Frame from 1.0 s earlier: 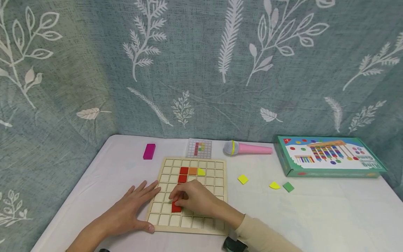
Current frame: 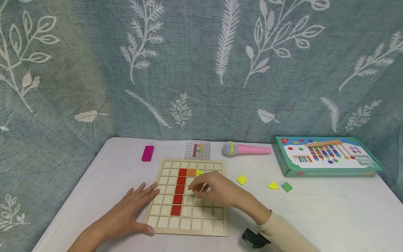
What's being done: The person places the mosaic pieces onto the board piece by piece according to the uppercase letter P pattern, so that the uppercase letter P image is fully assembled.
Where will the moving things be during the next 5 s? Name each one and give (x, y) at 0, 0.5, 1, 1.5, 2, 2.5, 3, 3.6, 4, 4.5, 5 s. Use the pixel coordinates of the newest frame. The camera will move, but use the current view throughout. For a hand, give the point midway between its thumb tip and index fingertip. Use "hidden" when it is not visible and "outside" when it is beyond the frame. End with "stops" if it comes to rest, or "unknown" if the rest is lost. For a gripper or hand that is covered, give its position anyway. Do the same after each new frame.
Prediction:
green square tile: (286, 187) (286, 187) (286, 187) (288, 187) (287, 190) (265, 190) (239, 188) (211, 188) (193, 190) (189, 190) (190, 190)
right hand: (186, 191) (237, 180) (270, 182) (274, 186) (272, 185) (252, 183) (228, 182) (200, 182) (182, 183) (179, 185) (186, 181)

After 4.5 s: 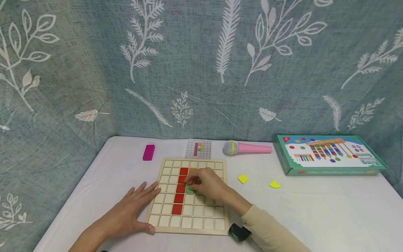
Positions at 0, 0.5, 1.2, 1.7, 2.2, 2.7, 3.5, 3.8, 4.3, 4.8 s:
yellow quarter-circle tile: (275, 185) (275, 185) (274, 185) (274, 185) (268, 185) (245, 185) (207, 188) (201, 189) stops
right hand: (180, 184) (187, 180) (245, 172) (263, 180) (255, 179) (235, 178) (197, 182) (190, 183) (188, 184) (197, 179)

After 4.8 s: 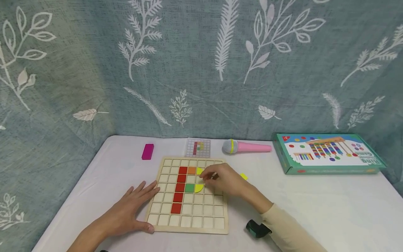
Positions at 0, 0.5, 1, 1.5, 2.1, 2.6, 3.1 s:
yellow square tile: (244, 176) (244, 176) (243, 179) (235, 178) (204, 176) (200, 180) (199, 180)
right hand: (196, 178) (227, 172) (230, 176) (222, 171) (192, 170) (188, 173) (187, 174)

